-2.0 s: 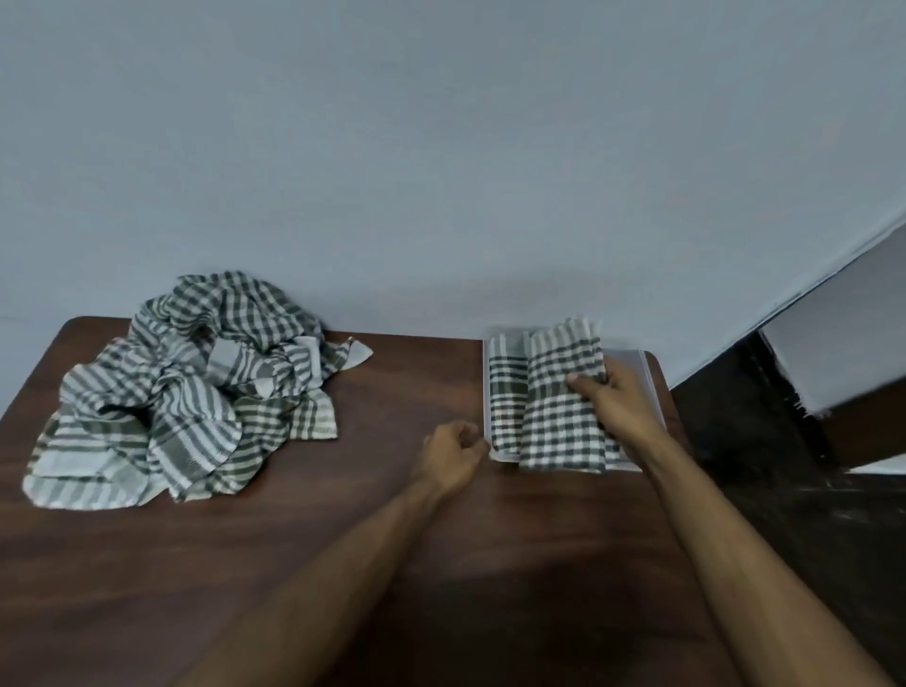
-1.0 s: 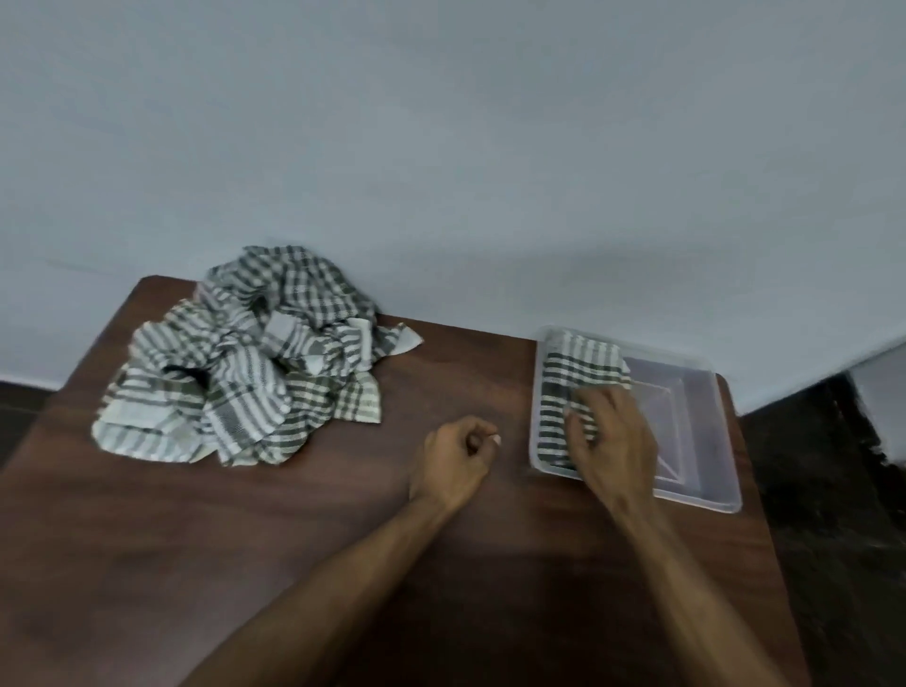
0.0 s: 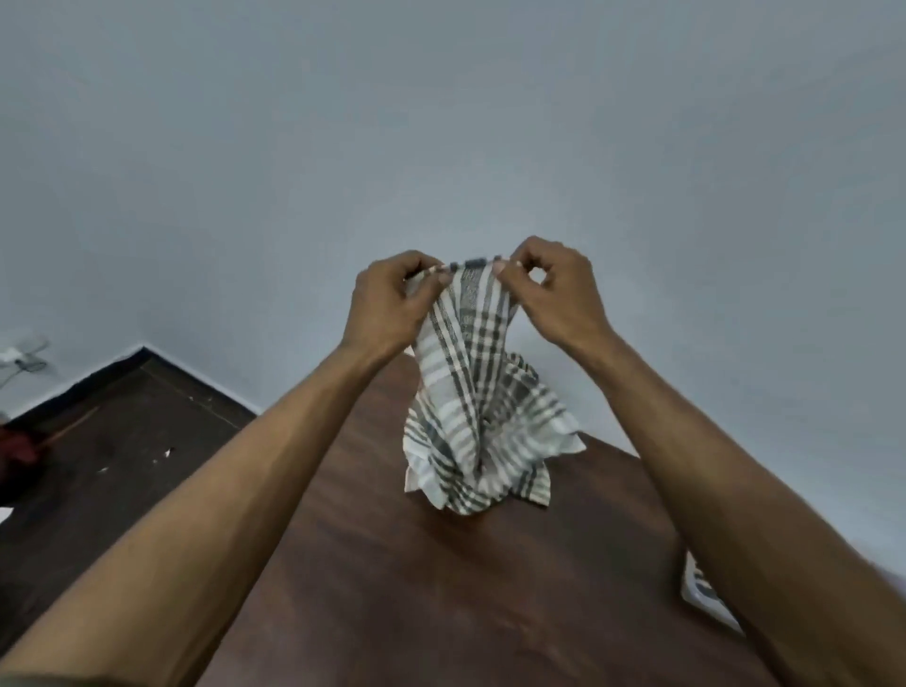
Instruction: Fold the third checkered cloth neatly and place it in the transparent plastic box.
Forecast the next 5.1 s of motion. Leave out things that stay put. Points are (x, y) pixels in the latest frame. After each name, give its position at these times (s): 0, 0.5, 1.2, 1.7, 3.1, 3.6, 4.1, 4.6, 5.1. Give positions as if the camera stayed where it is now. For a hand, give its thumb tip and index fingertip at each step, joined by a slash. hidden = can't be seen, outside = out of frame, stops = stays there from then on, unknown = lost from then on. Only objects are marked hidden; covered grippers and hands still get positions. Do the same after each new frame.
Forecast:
green and white checkered cloth: (471, 390) (529, 391) (669, 472) (643, 670) (559, 516) (733, 491) (666, 525) (671, 435) outside
left hand: (445, 273)/(447, 277) (362, 3)/(369, 21) (408, 1)/(415, 37) (725, 409)/(726, 441) (610, 230)/(654, 244) (609, 89)/(634, 98) (652, 131)/(663, 125) (650, 91)/(656, 116) (509, 663)/(526, 673)
right hand: (496, 261)/(508, 280) (655, 292)/(697, 300) outside (744, 408)/(721, 415) (799, 399)/(799, 341) outside outside outside outside

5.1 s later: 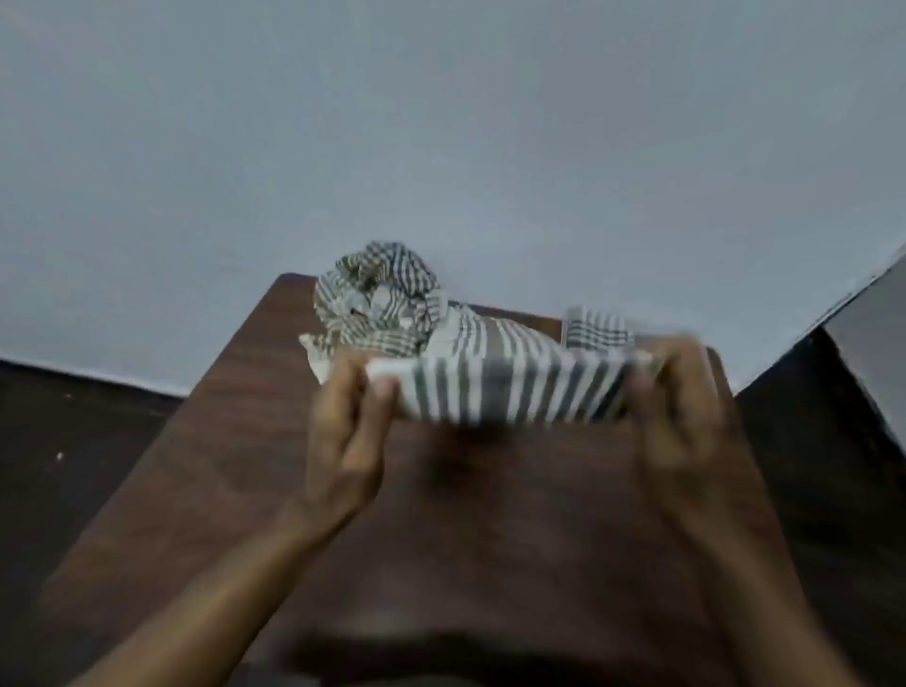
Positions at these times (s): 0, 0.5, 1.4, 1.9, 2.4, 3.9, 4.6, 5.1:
green and white checkered cloth: (503, 368) (477, 457) (479, 454) (485, 472) (488, 469) (500, 474) (514, 498) (512, 490)
left hand: (384, 381)/(400, 388) (409, 508)/(399, 531) (408, 575)/(412, 567) (429, 494)/(431, 493) (423, 509)/(417, 476) (431, 541)/(445, 510) (473, 461)/(466, 439) (476, 468)/(468, 445)
right hand: (621, 362)/(612, 386) (531, 533)/(533, 552) (508, 605)/(507, 598) (532, 509)/(526, 519) (541, 541)/(556, 513) (526, 571)/(520, 535) (565, 483)/(571, 474) (518, 524)/(512, 495)

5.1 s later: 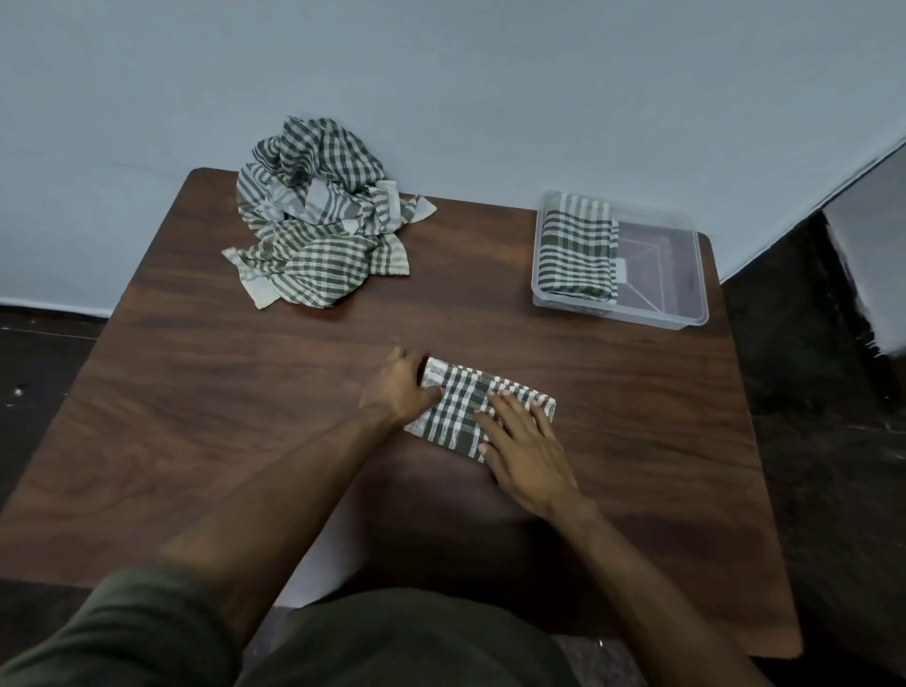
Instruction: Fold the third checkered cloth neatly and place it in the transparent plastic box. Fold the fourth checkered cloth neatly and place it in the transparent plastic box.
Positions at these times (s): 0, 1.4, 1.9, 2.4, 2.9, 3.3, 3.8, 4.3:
green and white checkered cloth: (478, 411) (591, 224) (579, 237) (574, 252) stops
olive and cream checkered cloth: (314, 266) (314, 266) (314, 266) (314, 266) (305, 232) (318, 126) (380, 290) (376, 264)
left hand: (441, 389)/(432, 363) (538, 287)/(538, 284) (536, 287)/(539, 281) (330, 295)/(324, 276) (302, 226)/(275, 205) (296, 128)/(299, 113) (374, 151)/(370, 146) (373, 113)/(387, 119)
right hand: (486, 443)/(481, 412) (608, 214)/(601, 197) (567, 275)/(561, 248) (401, 287)/(393, 265) (318, 221)/(328, 227) (338, 26)/(312, 39) (395, 217)/(368, 200) (427, 162)/(415, 183)

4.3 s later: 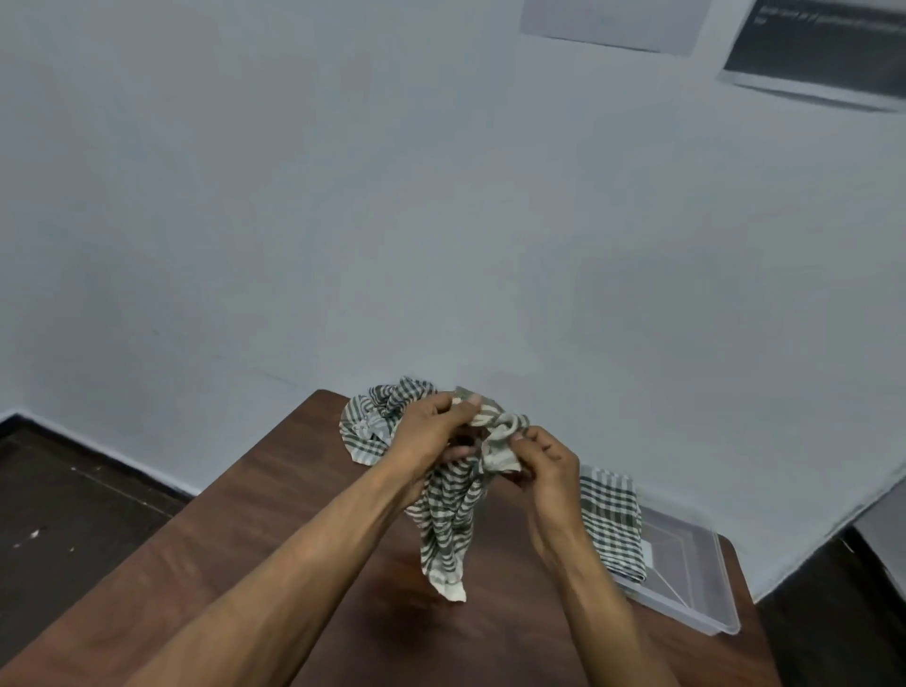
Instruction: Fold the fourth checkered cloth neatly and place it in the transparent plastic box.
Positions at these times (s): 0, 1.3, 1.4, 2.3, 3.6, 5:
olive and cream checkered cloth: (456, 489) (518, 520) (527, 518) (477, 539) (480, 531) (443, 511)
left hand: (482, 403)/(488, 406) (514, 446)/(514, 446) (507, 428)/(506, 434) (505, 432)/(502, 427) (460, 356)/(453, 367) (496, 358)/(503, 345)
right hand: (508, 435)/(498, 445) (566, 390)/(550, 387) (582, 379)/(568, 371) (537, 402)/(532, 408) (579, 382)/(575, 394) (500, 412)/(508, 351)

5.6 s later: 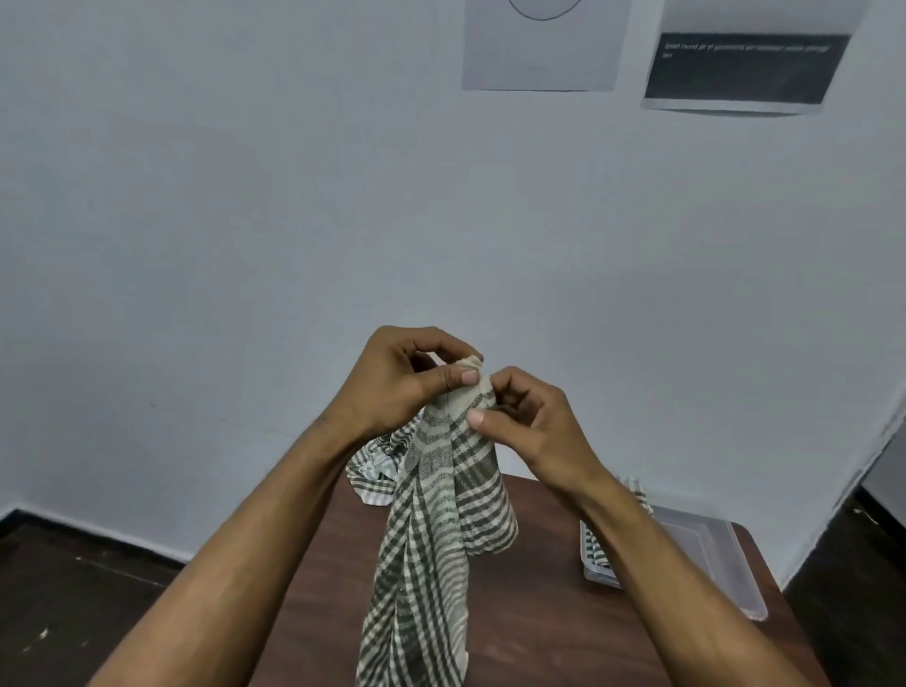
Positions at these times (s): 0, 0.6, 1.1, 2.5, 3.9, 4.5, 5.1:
olive and cream checkered cloth: (432, 524) (507, 465) (499, 450) (521, 548) (513, 643) (515, 679) (518, 674)
left hand: (477, 372)/(479, 358) (416, 320)/(414, 316) (421, 310)/(419, 307) (455, 553)/(448, 569) outside (465, 676)/(466, 683) outside
right hand: (469, 415)/(472, 405) (568, 326)/(571, 329) (591, 302)/(586, 303) (602, 574)/(600, 599) outside outside outside

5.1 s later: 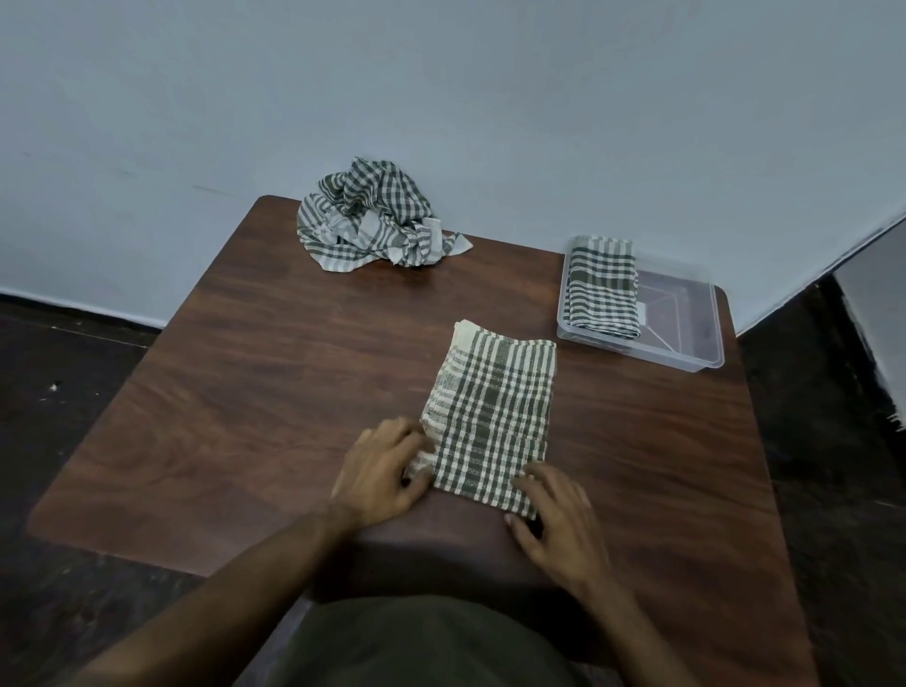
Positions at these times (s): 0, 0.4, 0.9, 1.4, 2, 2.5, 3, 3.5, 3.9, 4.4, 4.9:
olive and cream checkered cloth: (487, 416) (487, 428) (487, 441) (487, 437) (500, 440) (501, 427) (506, 424) (539, 378) (606, 335) (671, 304) (668, 300)
left hand: (429, 468)/(431, 446) (426, 485)/(435, 472) (448, 433)/(444, 406) (435, 490)/(446, 456) (464, 401)/(458, 389) (460, 429)/(429, 422) (465, 428)/(451, 421) (538, 354)/(554, 305) (573, 285)/(561, 273) (566, 303)/(564, 287) (544, 293)/(539, 283)
right hand: (513, 514)/(514, 480) (519, 505)/(520, 511) (534, 442)/(539, 430) (519, 504)/(517, 469) (547, 431)/(544, 426) (485, 497)/(493, 448) (480, 498)/(489, 444) (549, 384)/(538, 358) (616, 322)/(606, 313) (673, 291)/(666, 284) (663, 317)/(658, 292)

